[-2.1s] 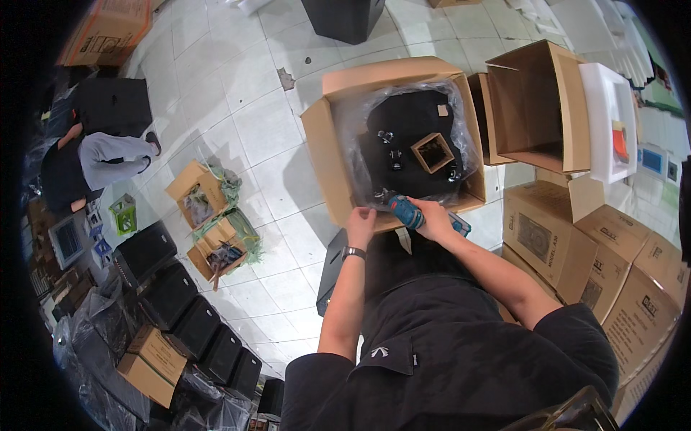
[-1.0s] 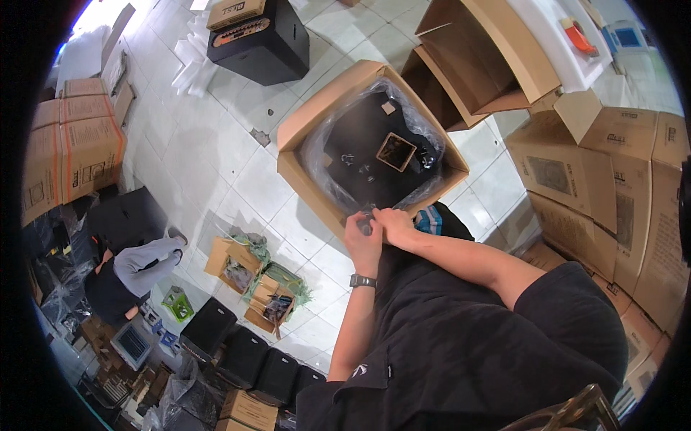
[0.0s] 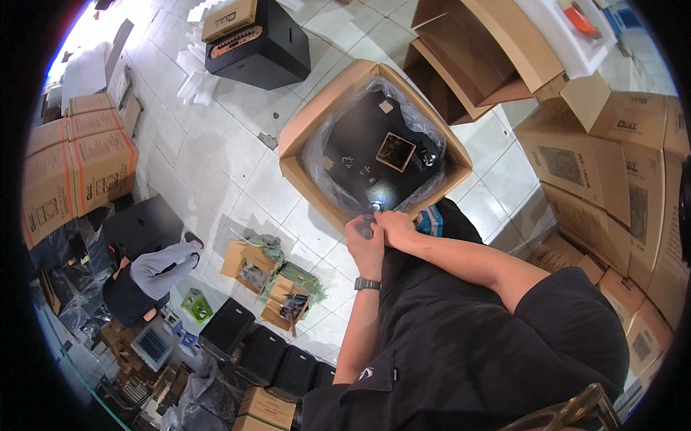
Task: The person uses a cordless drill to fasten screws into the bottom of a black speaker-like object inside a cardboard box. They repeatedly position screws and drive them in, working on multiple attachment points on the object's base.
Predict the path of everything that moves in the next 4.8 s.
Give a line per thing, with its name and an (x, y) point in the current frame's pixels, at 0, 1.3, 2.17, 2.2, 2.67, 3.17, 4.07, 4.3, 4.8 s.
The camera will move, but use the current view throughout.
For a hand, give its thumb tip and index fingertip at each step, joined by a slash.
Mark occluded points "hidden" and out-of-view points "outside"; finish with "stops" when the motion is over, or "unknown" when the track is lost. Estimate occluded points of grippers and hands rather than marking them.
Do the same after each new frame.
blue cordless drill: (367, 230) (368, 229) (367, 229) (368, 228) (373, 223) (377, 216) (471, 217) (504, 229) (505, 224)
left hand: (373, 224)/(361, 220) (374, 224)/(361, 220) (373, 222)/(362, 217) (373, 223)/(362, 219) (375, 218)/(366, 213) (360, 242)/(359, 242) (367, 211)/(363, 211) (375, 201)/(367, 202) (362, 200)/(357, 201)
right hand: (371, 225)/(379, 222) (371, 225)/(380, 222) (370, 224)/(379, 220) (370, 224)/(379, 220) (382, 221)/(383, 216) (384, 208)/(382, 206) (474, 221)/(463, 203) (504, 236)/(498, 214) (509, 234)/(502, 208)

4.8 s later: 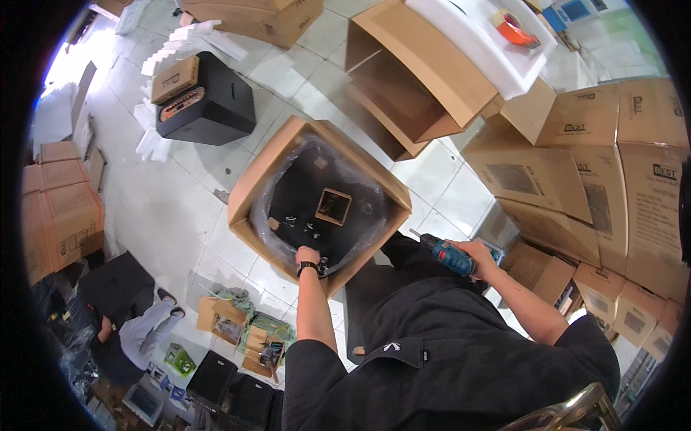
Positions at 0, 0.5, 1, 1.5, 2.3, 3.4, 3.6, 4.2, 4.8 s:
blue cordless drill: (452, 258) (406, 243) (403, 251) (407, 256) (452, 267) (452, 271) (451, 271) (451, 265) (448, 262)
black caster wheel with metal bracket: (312, 231) hidden hidden hidden (301, 190) (311, 173) stops
left hand: (315, 251)/(310, 251) (299, 218)/(303, 213) (297, 227)/(299, 224) (298, 229)/(305, 229) (309, 187)/(298, 187) (320, 173)/(310, 164) stops
right hand: (457, 266)/(446, 243) (403, 248)/(384, 220) (402, 256)/(380, 232) (405, 254)/(385, 237) (452, 269)/(448, 259) (445, 268)/(444, 259) (442, 268)/(442, 256) (444, 261)/(443, 257) (440, 258)/(440, 251)

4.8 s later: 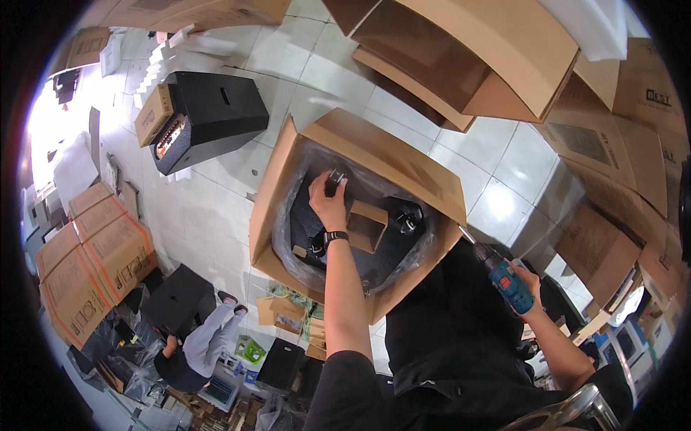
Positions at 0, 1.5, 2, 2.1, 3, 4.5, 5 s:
blue cordless drill: (509, 284) (501, 277) (493, 281) (494, 281) (486, 273) (392, 198) (425, 224)
left hand: (343, 181)/(329, 173) (353, 182)/(337, 173) (355, 181)/(337, 172) (355, 182)/(329, 169) (350, 183)/(328, 171) (385, 226)/(379, 215) (385, 212)/(380, 208)
right hand: (500, 279)/(501, 268) (492, 279)/(490, 266) (481, 281)/(481, 266) (482, 281)/(481, 267) (473, 275)/(473, 258) (397, 218)/(389, 199) (423, 246)/(418, 223)

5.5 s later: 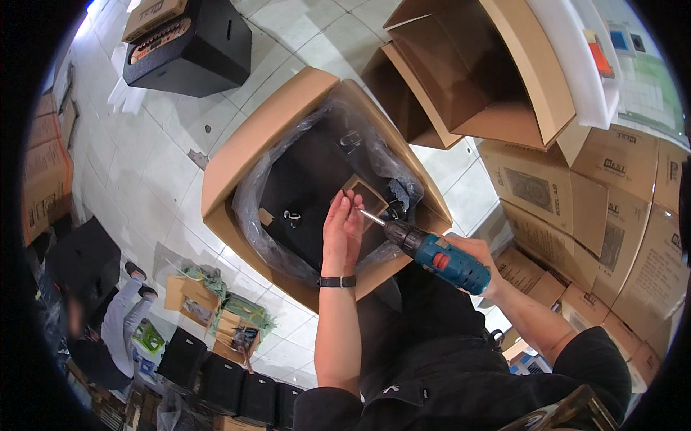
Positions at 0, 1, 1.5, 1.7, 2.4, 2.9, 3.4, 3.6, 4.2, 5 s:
blue cordless drill: (448, 262) (425, 231) (399, 195) (396, 191) (392, 183) (392, 182) (376, 157) (374, 139) (372, 138) (369, 134)
small black screw: (357, 209) (352, 171) (351, 159) (351, 160) (345, 158) hidden hidden hidden hidden hidden
left hand: (339, 199)/(346, 191) (344, 165)/(352, 165) (345, 155)/(350, 160) (345, 155)/(349, 161) (352, 161)/(344, 153) (354, 158)/(346, 154) (333, 137)/(338, 130) (393, 142)/(392, 132) (390, 150)/(374, 138) (391, 147)/(372, 136)
right hand: (442, 278)/(432, 237) (425, 244)/(416, 200) (401, 219)/(396, 174) (403, 216)/(398, 172) (399, 213)/(392, 175) (397, 206)/(394, 178) (385, 179)/(376, 151) (380, 171)/(376, 148) (377, 169)/(377, 156) (382, 167)/(378, 156)

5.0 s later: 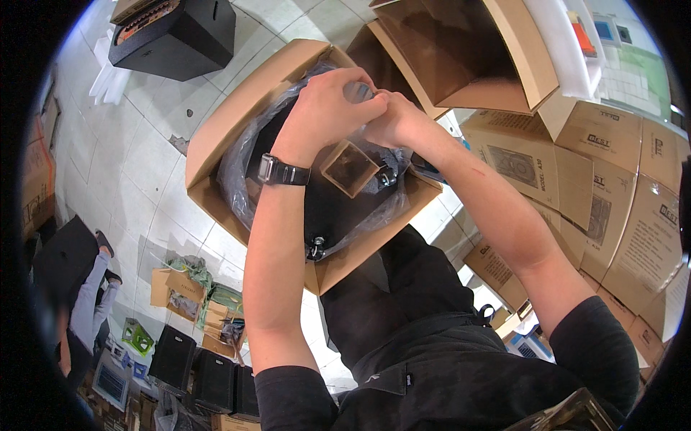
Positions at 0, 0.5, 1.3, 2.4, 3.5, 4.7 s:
blue cordless drill: (360, 94) (358, 92) (361, 91) (329, 104) (380, 110) (439, 205)
left hand: (384, 101)/(364, 94) (382, 100)/(361, 94) (380, 100)/(361, 92) (279, 129)/(292, 118) (355, 172)/(352, 167) (306, 179)/(312, 167)
right hand: (372, 129)/(367, 120) (369, 130)/(366, 120) (366, 128)/(363, 119) (365, 95)/(345, 88) (392, 101)/(364, 101) (425, 214)/(410, 184)

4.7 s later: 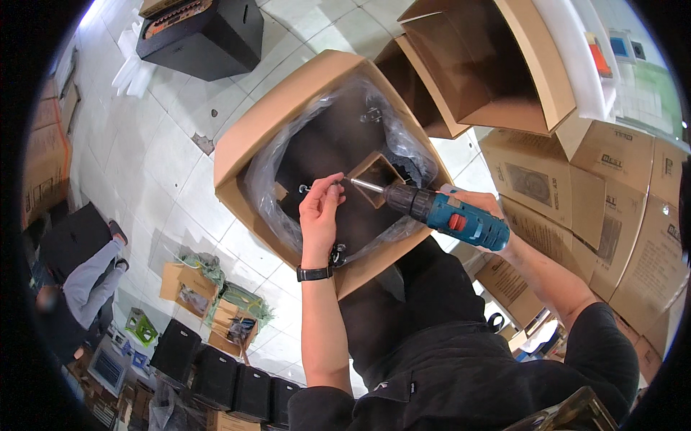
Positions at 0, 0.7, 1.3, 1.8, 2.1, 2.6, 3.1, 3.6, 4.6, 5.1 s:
blue cordless drill: (461, 220) (459, 198) (405, 77) (393, 82) (392, 86) (408, 81) (400, 87) (395, 88) (399, 77) (399, 76)
small black screw: (345, 179) (361, 163) hidden hidden hidden (358, 104) hidden hidden hidden hidden
left hand: (335, 187)/(341, 176) (354, 167)/(359, 163) (358, 110)/(359, 105) (353, 110)/(353, 110) (353, 110)/(353, 110) (351, 108)/(356, 103) (357, 112)/(356, 110) (350, 108)/(358, 105) (429, 79)/(408, 76) (428, 78)/(406, 77)
right hand: (448, 227)/(435, 198) (453, 208)/(438, 180) (395, 109)/(401, 106) (387, 109)/(394, 107) (384, 113)/(392, 106) (393, 110)/(401, 110) (387, 115)/(394, 110) (382, 117)/(387, 104) (374, 114)/(384, 116) (375, 113)/(384, 115)

